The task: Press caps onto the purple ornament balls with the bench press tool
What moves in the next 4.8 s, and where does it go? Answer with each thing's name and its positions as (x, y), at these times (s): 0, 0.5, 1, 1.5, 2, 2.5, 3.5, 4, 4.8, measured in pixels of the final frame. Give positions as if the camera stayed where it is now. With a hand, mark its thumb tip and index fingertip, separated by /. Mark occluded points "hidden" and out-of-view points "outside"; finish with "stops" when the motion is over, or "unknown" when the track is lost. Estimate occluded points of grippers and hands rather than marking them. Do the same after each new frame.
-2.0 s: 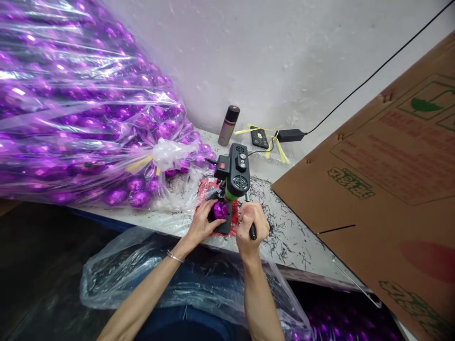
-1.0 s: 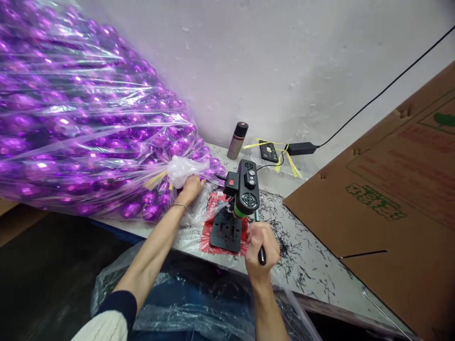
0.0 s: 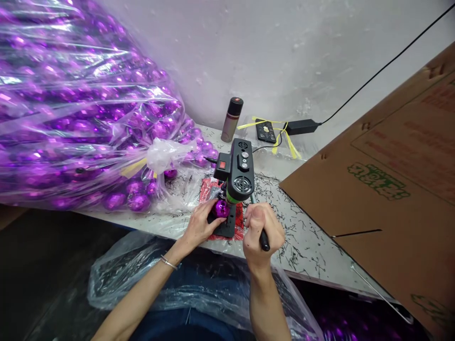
black press lever handle: (264, 240) (254, 246) (248, 247) (247, 247) (243, 246) (240, 245) (258, 244) stops
purple ornament ball: (222, 208) (223, 211) (222, 211) (222, 211) (222, 211) (222, 212) (194, 277) (202, 265) hidden
purple ornament ball: hidden hidden hidden hidden hidden hidden hidden (181, 170) (208, 205)
left hand: (223, 218)/(219, 200) (224, 220)/(222, 201) (224, 220)/(222, 202) (225, 220)/(222, 202) (226, 220)/(222, 202) (225, 220)/(222, 202) (213, 278)/(210, 248) (189, 173)/(183, 168) (213, 210)/(205, 197)
right hand: (253, 212)/(244, 226) (248, 221)/(238, 231) (244, 227)/(234, 233) (243, 228)/(235, 233) (242, 230)/(233, 234) (239, 232)/(231, 234) (250, 217)/(241, 233) stops

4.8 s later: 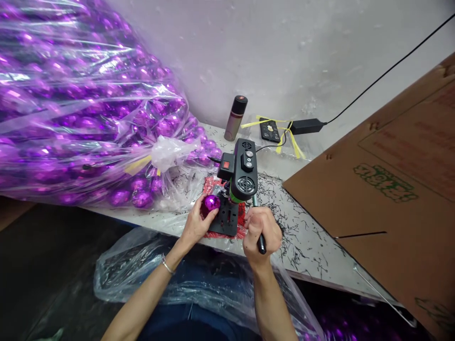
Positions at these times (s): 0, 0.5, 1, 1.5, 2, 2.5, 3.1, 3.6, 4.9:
black press lever handle: (261, 242) (260, 244) (259, 245) (251, 246) (247, 244) (253, 244) (261, 238) (260, 241) (271, 235)
purple ornament ball: (211, 204) (224, 207) (227, 210) (227, 211) (228, 210) (227, 209) (205, 265) hidden hidden
left hand: (216, 209)/(208, 195) (227, 217)/(221, 199) (230, 218)/(226, 200) (230, 219)/(226, 201) (228, 218)/(226, 200) (230, 217)/(226, 199) (215, 277)/(217, 253) unknown
right hand: (252, 216)/(244, 230) (252, 218)/(243, 230) (252, 221)/(242, 230) (248, 227)/(238, 232) (247, 228)/(237, 233) (251, 221)/(241, 231) (254, 214)/(246, 229) (254, 215)/(245, 231) (260, 206)/(252, 226)

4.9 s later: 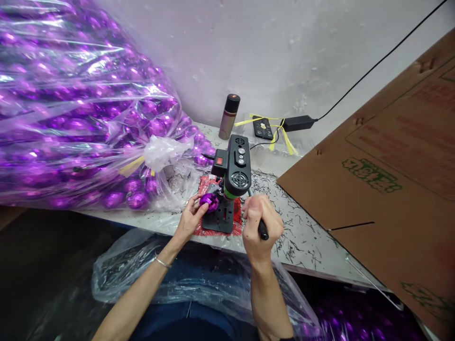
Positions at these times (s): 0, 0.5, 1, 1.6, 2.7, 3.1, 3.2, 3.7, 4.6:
black press lever handle: (262, 229) (261, 231) (261, 233) (252, 238) (243, 242) (239, 239) (247, 240) (256, 232) (254, 236)
purple ornament ball: (209, 202) (219, 204) (220, 204) (222, 207) (223, 208) (223, 205) (223, 205) (212, 263) hidden
left hand: (208, 204)/(205, 196) (220, 212)/(213, 199) (221, 212)/(215, 199) (224, 215)/(218, 200) (224, 215)/(219, 200) (225, 214)/(219, 199) (225, 213)/(219, 199) (211, 275)/(216, 252) (203, 170)/(201, 165)
right hand: (251, 201)/(245, 221) (250, 205)/(242, 222) (250, 206)/(242, 221) (244, 214)/(236, 225) (239, 225)/(232, 229) (239, 225)/(230, 229) (244, 217)/(235, 227) (250, 208)/(241, 224) (246, 212)/(238, 226)

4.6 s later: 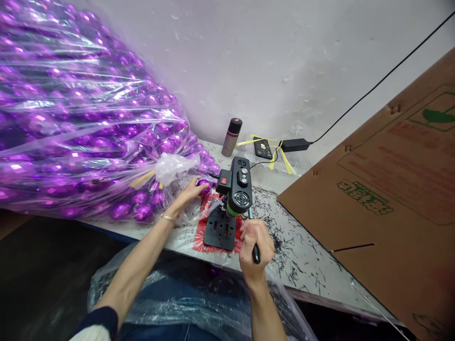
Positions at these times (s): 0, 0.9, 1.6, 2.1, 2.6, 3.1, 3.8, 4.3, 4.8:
black press lever handle: (256, 253) (257, 255) (248, 258) (245, 259) (267, 240) (255, 254) stops
purple ornament ball: (203, 187) (225, 223) (225, 224) (225, 223) (222, 225) (215, 274) hidden hidden hidden
purple ornament ball: hidden hidden hidden hidden hidden hidden (207, 173) (196, 207) (215, 221)
left hand: (207, 185)/(205, 180) (227, 231)/(223, 214) (226, 232)/(224, 213) (227, 232)/(224, 213) (226, 237)/(223, 216) (203, 218)/(208, 210) (208, 178)/(206, 176) (192, 203)/(195, 194) (221, 230)/(212, 210)
right hand: (249, 228)/(241, 242) (249, 230)/(241, 241) (245, 238)/(236, 244) (243, 241)/(233, 244) (257, 219)/(248, 237) (249, 230)/(240, 244) stops

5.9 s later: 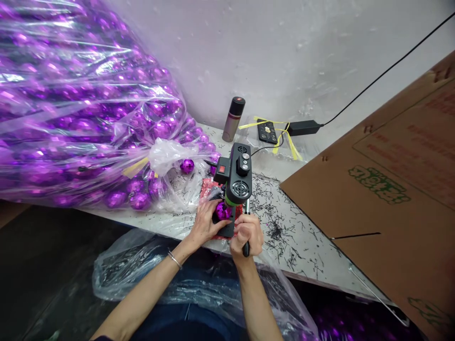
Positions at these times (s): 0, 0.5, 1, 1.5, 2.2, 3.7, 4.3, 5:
black press lever handle: (246, 247) (239, 245) (266, 232) (257, 243) (256, 244) (255, 246) (246, 248) (239, 244)
purple ornament ball: (224, 210) (223, 210) (221, 213) (208, 263) hidden hidden hidden hidden
purple ornament ball: (187, 166) (187, 166) (187, 166) (187, 166) (186, 178) (224, 211) (223, 209) (222, 213)
left hand: (230, 220)/(223, 201) (229, 218)/(223, 201) (227, 222)/(221, 202) (203, 234)/(205, 214) (192, 173)/(190, 165) (227, 220)/(220, 203) stops
right hand: (242, 228)/(233, 232) (238, 230)/(231, 232) (255, 210)/(247, 228) (250, 218)/(240, 231) (250, 218)/(240, 232) (247, 220)/(238, 230) (243, 229)/(233, 232) (238, 231)/(229, 232)

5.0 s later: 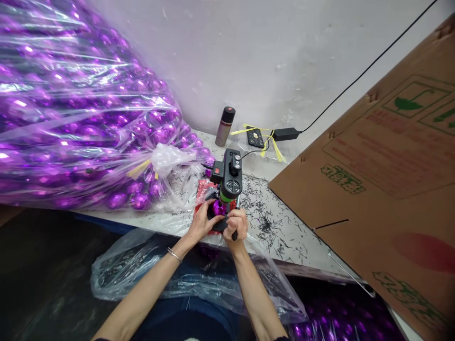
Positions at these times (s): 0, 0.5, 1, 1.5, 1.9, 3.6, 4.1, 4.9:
black press lever handle: (235, 233) (233, 232) (250, 220) (248, 223) (249, 224) (248, 230) stops
purple ornament ball: (220, 207) (218, 210) (210, 226) (197, 269) (186, 265) hidden hidden hidden
purple ornament ball: (208, 172) (208, 172) (208, 172) (208, 172) (208, 172) (211, 161) (201, 201) (218, 207)
left hand: (221, 214)/(215, 201) (222, 214)/(215, 199) (216, 227)/(210, 209) (207, 263)/(201, 244) (203, 262)/(203, 252) (214, 168)/(210, 160) (198, 200)/(198, 198) (222, 217)/(217, 200)
right hand: (234, 221)/(226, 224) (231, 221)/(225, 225) (245, 201)/(239, 216) (244, 204)/(237, 218) (245, 204)/(238, 218) (243, 210)/(235, 221) stops

